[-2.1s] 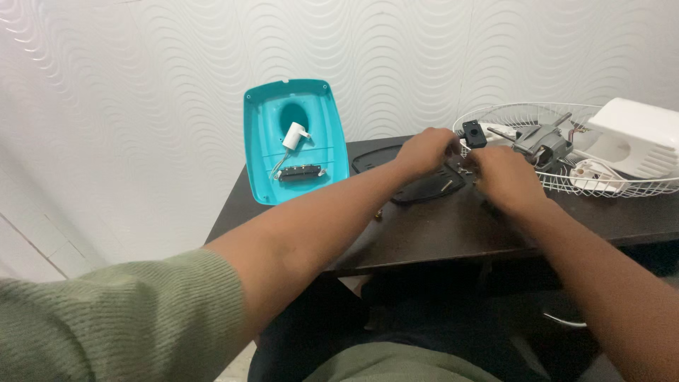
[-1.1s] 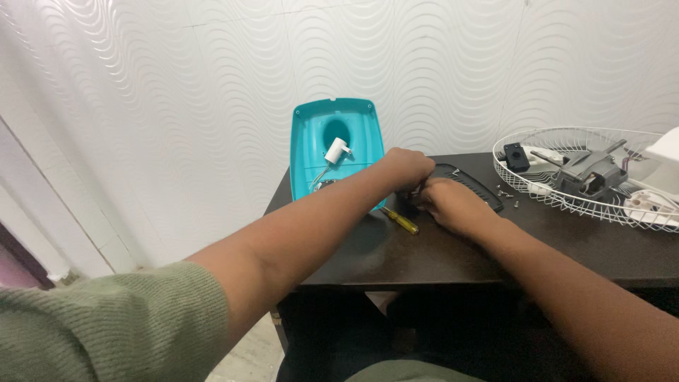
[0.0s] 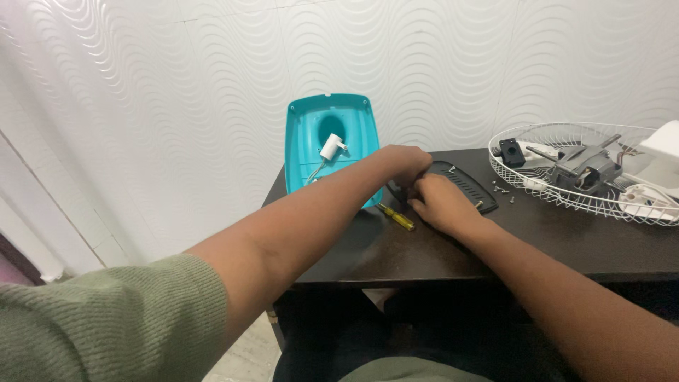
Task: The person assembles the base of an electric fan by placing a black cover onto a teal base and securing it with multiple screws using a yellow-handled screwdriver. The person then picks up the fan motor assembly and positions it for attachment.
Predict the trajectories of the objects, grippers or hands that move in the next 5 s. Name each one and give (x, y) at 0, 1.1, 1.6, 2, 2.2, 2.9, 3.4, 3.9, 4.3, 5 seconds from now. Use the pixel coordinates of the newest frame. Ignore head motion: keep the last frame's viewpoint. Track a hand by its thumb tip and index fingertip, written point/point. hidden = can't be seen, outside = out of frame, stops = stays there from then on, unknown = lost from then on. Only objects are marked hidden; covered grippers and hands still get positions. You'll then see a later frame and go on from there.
small silver screw: hidden hidden hidden (449, 169) (461, 180) (461, 175) (464, 177) hidden hidden hidden
left hand: (404, 192)/(408, 183) (441, 194)/(450, 190) (431, 190)/(434, 184) (444, 173)/(451, 169) (463, 183)/(464, 181) (463, 181)/(462, 143) (468, 186)/(467, 142) (464, 192)/(466, 162) (453, 175)/(459, 157) (384, 111)/(398, 92)
right hand: (413, 203)/(415, 198) (532, 182)/(524, 175) (527, 185)/(529, 180) (507, 190)/(504, 181) (504, 196)/(503, 190) (470, 178)/(476, 175) (469, 178)/(474, 183) (518, 171)/(521, 166) (513, 197)/(512, 189) (473, 213)/(462, 206)

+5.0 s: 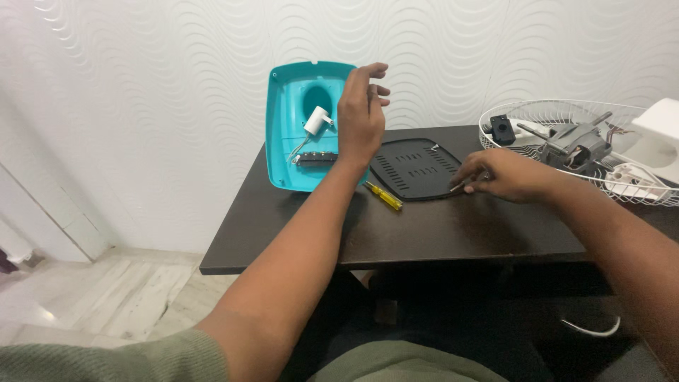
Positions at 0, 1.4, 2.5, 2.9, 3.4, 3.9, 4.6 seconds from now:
black vented base cover: (417, 170) (428, 176) (424, 190) stops
small silver screw: (434, 147) (434, 147) (434, 147) (434, 147) (431, 165) hidden hidden
left hand: (371, 88)/(386, 68) (450, 201)/(453, 183) (431, 175)/(431, 160) (430, 174)/(430, 160) (430, 176)/(430, 160) (430, 175)/(429, 159) (434, 183)/(424, 176)
right hand: (461, 194)/(450, 187) (487, 169)/(492, 159) (447, 164)/(445, 154) (474, 163)/(471, 162) (445, 171)/(449, 164) (482, 153)/(488, 147) (438, 167)/(439, 158)

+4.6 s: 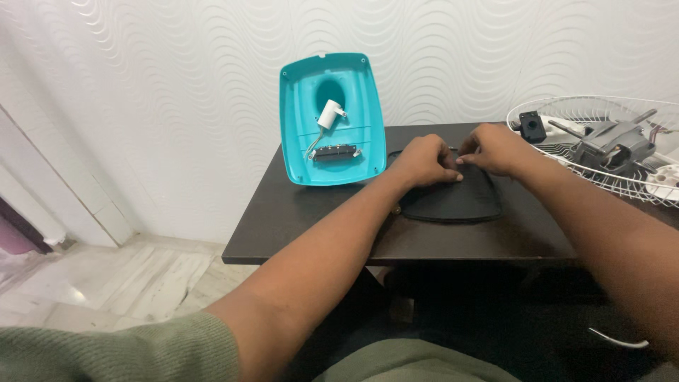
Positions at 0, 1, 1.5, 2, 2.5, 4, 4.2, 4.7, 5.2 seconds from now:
teal fan base: (332, 120) (332, 120) (332, 120) (332, 120) (332, 120) (350, 117) (346, 114) (363, 117) (355, 97)
black vented base cover: (447, 188) (447, 188) (447, 188) (447, 188) (447, 188) (454, 177) (445, 174) (447, 132) (406, 128)
yellow-handled screwdriver: (413, 193) (413, 193) (413, 193) (413, 193) (413, 193) (415, 205) (411, 166) (419, 42) (374, 47)
left hand: (457, 180)/(446, 172) (460, 183)/(448, 175) (490, 170)/(476, 164) (495, 160)/(473, 158) (315, 70)/(278, 28) (300, 101)/(311, 112) (298, 101)/(310, 112) (344, 111)/(337, 86) (380, 131)/(380, 129)
right hand: (462, 164)/(463, 154) (491, 146)/(487, 140) (163, 221)/(174, 260) (237, 227)/(297, 246) (439, 143)/(443, 140) (419, 217)/(425, 204) (418, 174)/(432, 157) (445, 40)/(448, 36) (391, 57)/(391, 51)

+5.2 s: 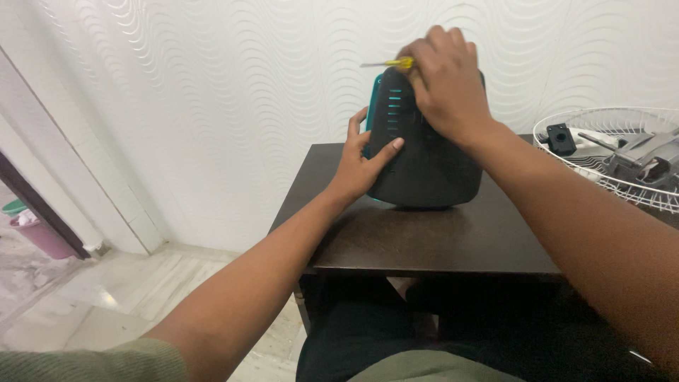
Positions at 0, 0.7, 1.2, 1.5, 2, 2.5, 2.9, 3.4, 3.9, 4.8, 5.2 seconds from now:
teal fan base: (373, 111) (366, 112) (364, 94) (375, 189) (370, 114) (370, 114) (371, 187) (374, 192) (366, 141) (369, 154) (370, 182)
black vented base cover: (426, 142) (417, 130) (416, 123) (416, 128) (422, 125) (418, 123) (411, 128) (412, 127) (418, 129) stops
yellow-handled screwdriver: (394, 64) (476, 150) (483, 145) (488, 148) (494, 146) (485, 153) (483, 155) (480, 156) (489, 153) stops
left hand: (399, 144)/(399, 141) (376, 126)/(383, 137) (377, 124)/(367, 111) (372, 116)/(358, 87) (377, 124)/(363, 105) (366, 119)/(374, 121) (372, 121)/(377, 120) (374, 121)/(378, 139) (356, 112)/(384, 125) (368, 115)/(382, 123) (360, 112)/(384, 121)
right hand: (411, 69)/(411, 64) (463, 158)/(463, 147) (463, 162)/(468, 144) (466, 158)/(468, 157) (472, 155)/(471, 155) (470, 155)/(470, 160) (467, 159)/(470, 163) (464, 155)/(468, 159) (470, 154)/(468, 160) (467, 151)/(464, 153) (467, 149)/(462, 152)

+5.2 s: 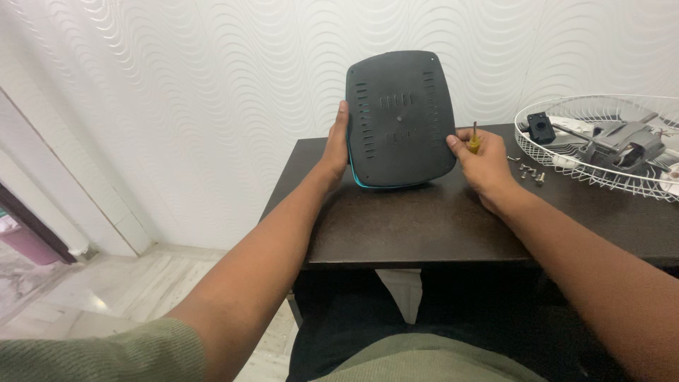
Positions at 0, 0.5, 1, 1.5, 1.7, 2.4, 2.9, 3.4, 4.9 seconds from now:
teal fan base: (353, 170) (356, 182) (357, 183) (356, 181) (355, 181) (347, 179) hidden hidden hidden
black vented base cover: (399, 119) (398, 121) (398, 121) (396, 120) (392, 120) (389, 120) (391, 119) (406, 131) (405, 122)
yellow-handled screwdriver: (474, 140) (472, 145) (469, 145) (464, 148) (465, 148) (460, 147) (463, 148) (480, 133) (480, 133)
left hand: (343, 103)/(368, 113) (368, 118)/(369, 112) (367, 117)/(368, 117) (361, 110)/(368, 114) (356, 110)/(365, 114) (363, 114)/(357, 109) (369, 119)/(357, 106) (363, 93)/(349, 77) (388, 142)/(378, 138)
right hand: (449, 138)/(445, 141) (445, 143)/(450, 140) (445, 147)/(459, 133) (438, 148)/(440, 148) (436, 152)/(433, 143) (431, 164)/(446, 152) (434, 156)/(442, 146) (450, 127)/(442, 137) (443, 143)/(451, 139)

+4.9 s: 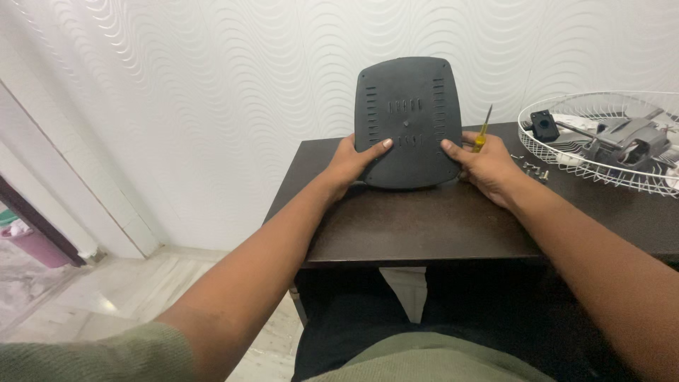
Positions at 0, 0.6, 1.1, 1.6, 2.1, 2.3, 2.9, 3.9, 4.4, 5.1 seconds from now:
teal fan base: hidden hidden (335, 110) (336, 110) (341, 109) (343, 109) (349, 114) (350, 116) (346, 116) (342, 113)
black vented base cover: (406, 124) (399, 118) (382, 115) (384, 117) (388, 115) (391, 114) (395, 115) (397, 114) (394, 112) (389, 110)
yellow-handled screwdriver: (482, 135) (469, 136) (527, 133) (507, 159) (484, 168) (452, 178) (415, 159) (408, 168) (405, 172) (418, 156)
left hand: (389, 143)/(379, 140) (383, 135)/(376, 133) (373, 132)/(361, 132) (375, 135)/(363, 132) (376, 136)/(363, 130) (378, 142)/(366, 131) (383, 151)/(372, 134) (390, 153)/(373, 133) (389, 152)/(370, 135) (387, 147)/(366, 135)
right hand: (444, 145)/(452, 141) (447, 136)/(448, 146) (531, 143)/(532, 139) (520, 168)/(517, 158) (495, 171)/(490, 162) (449, 180)/(450, 171) (390, 174)/(392, 169) (389, 170)/(394, 164) (393, 173)/(396, 166) (414, 165)/(420, 158)

